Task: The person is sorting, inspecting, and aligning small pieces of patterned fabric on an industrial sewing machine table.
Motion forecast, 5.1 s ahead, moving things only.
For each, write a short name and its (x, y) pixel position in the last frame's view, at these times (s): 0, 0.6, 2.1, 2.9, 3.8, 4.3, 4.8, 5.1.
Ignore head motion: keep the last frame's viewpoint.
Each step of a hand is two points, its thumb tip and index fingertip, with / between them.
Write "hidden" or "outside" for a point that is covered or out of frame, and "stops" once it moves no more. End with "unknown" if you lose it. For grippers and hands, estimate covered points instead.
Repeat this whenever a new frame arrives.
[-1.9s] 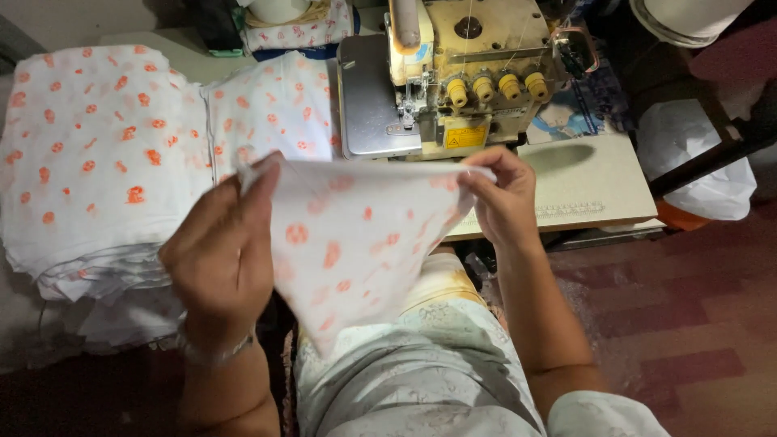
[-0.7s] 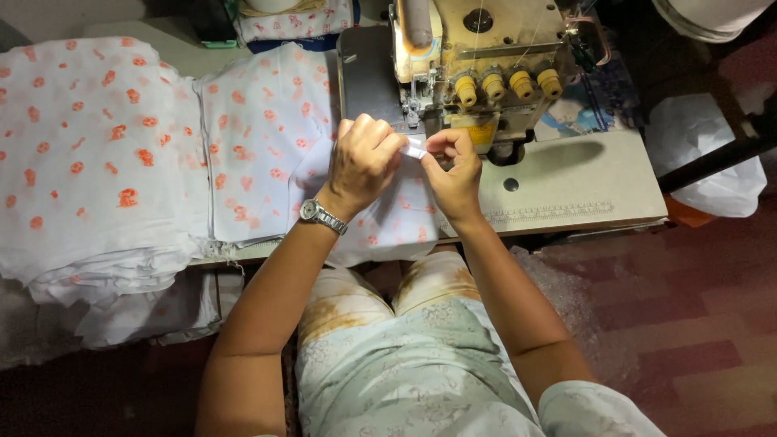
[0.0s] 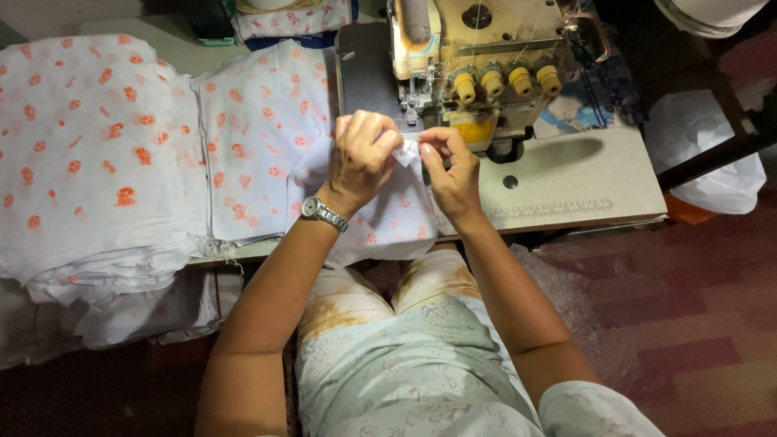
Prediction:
white fabric piece with orange print: (382, 209) (384, 209) (383, 206) (379, 204) (379, 197) (377, 195) stops
left hand: (399, 139)/(394, 148) (384, 134)/(386, 153) (401, 145)/(399, 143) (395, 146)/(393, 130) (405, 113)/(404, 117) (399, 109)/(398, 113) (397, 109)/(394, 112) (384, 112)/(385, 118)
right hand: (421, 148)/(420, 137) (415, 153)/(406, 147) (409, 148)/(416, 142) (416, 136)/(426, 137) (415, 198)/(424, 194) (417, 201)/(421, 196) (413, 204)/(419, 209) (417, 214)/(418, 215)

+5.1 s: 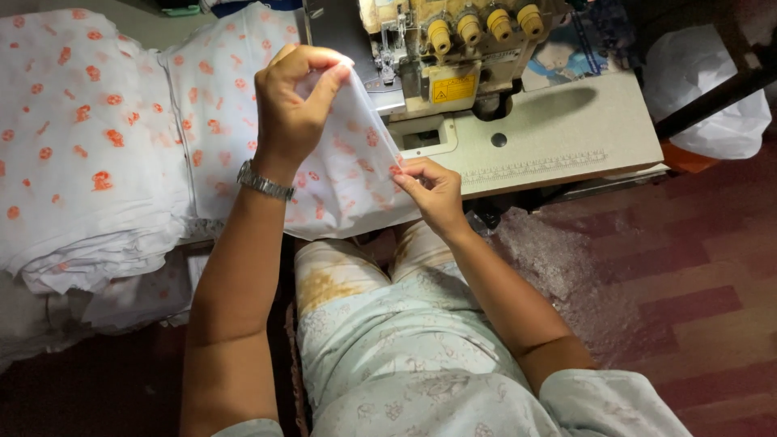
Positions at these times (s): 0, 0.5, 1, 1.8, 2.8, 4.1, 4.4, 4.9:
white fabric piece with orange print: (342, 160) (335, 177) (335, 198) (304, 227) (354, 169) (350, 156) stops
left hand: (342, 66)/(344, 73) (302, 95)/(304, 92) (269, 125)/(269, 125) (199, 166)/(194, 160) (378, 74)/(379, 78) (395, 112)/(397, 87) stops
right hand: (395, 178)/(396, 179) (401, 178)/(402, 178) (409, 181)/(405, 190) (391, 232)/(387, 236) (400, 198)/(409, 184) (401, 198)/(411, 189) (402, 195)/(411, 185) (397, 201)/(402, 194)

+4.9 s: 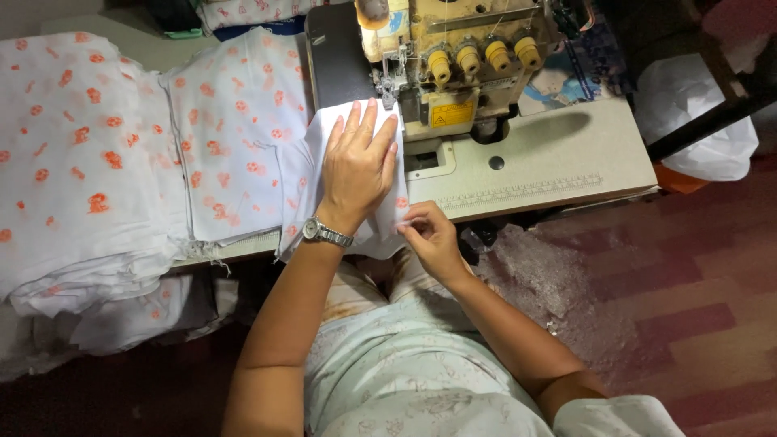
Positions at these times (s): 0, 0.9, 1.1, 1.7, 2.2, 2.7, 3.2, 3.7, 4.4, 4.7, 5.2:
left hand: (396, 143)/(396, 117) (393, 294)/(384, 271) (374, 279)/(378, 271) (345, 266)/(347, 261) (327, 255)/(326, 250) (309, 218)/(297, 218) (318, 222)/(311, 222) (310, 229)/(315, 229) (319, 233)/(320, 222) (314, 232)/(319, 224) (327, 234)/(323, 226)
right hand: (397, 225)/(402, 218) (396, 252)/(386, 250) (398, 257)/(385, 252) (398, 241)/(394, 231) (388, 234)/(383, 225) (391, 238)/(391, 233) (384, 236)/(386, 218) (318, 234)/(322, 230) (318, 230)/(325, 225) stops

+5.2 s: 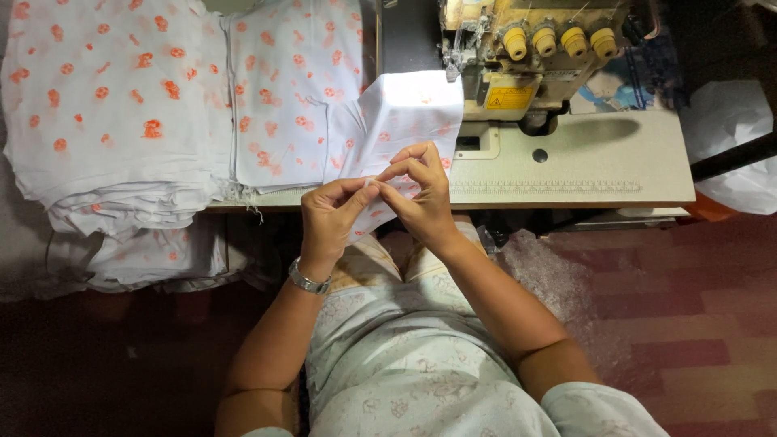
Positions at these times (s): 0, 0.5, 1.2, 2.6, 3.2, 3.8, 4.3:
white fabric piece with orange print: (396, 141) (401, 142) (398, 163) (397, 164) (408, 152) (415, 141) (418, 135)
left hand: (376, 187)/(372, 180) (377, 204)/(375, 203) (434, 282)/(428, 284) (388, 272)/(389, 272) (370, 152)/(370, 152) (412, 115)/(413, 113) (425, 100)/(424, 97)
right hand: (373, 182)/(382, 177) (466, 190)/(455, 170) (438, 201)/(456, 188) (452, 203)/(442, 201) (440, 207)/(440, 204) (437, 210)/(439, 207) (443, 207)/(446, 205)

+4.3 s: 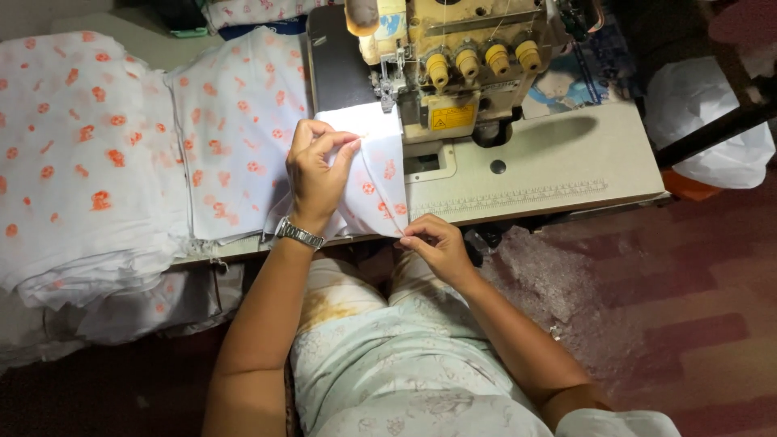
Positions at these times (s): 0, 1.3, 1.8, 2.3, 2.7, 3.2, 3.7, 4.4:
white fabric piece with orange print: (359, 174) (360, 173) (358, 171) (360, 160) (359, 145) (354, 128) (353, 112) (347, 97)
left hand: (357, 140)/(355, 138) (354, 139)/(352, 134) (353, 137)/(350, 132) (350, 125)/(348, 121) (347, 111)/(345, 109) (347, 93)/(339, 101) (337, 101)/(340, 91) (335, 103)/(335, 83)
right hand: (399, 239)/(402, 237) (399, 243)/(400, 239) (398, 244)/(399, 239) (397, 230)/(397, 226) (394, 215)/(396, 211) (393, 196)/(394, 196) (393, 177)/(393, 176) (392, 150)/(393, 149)

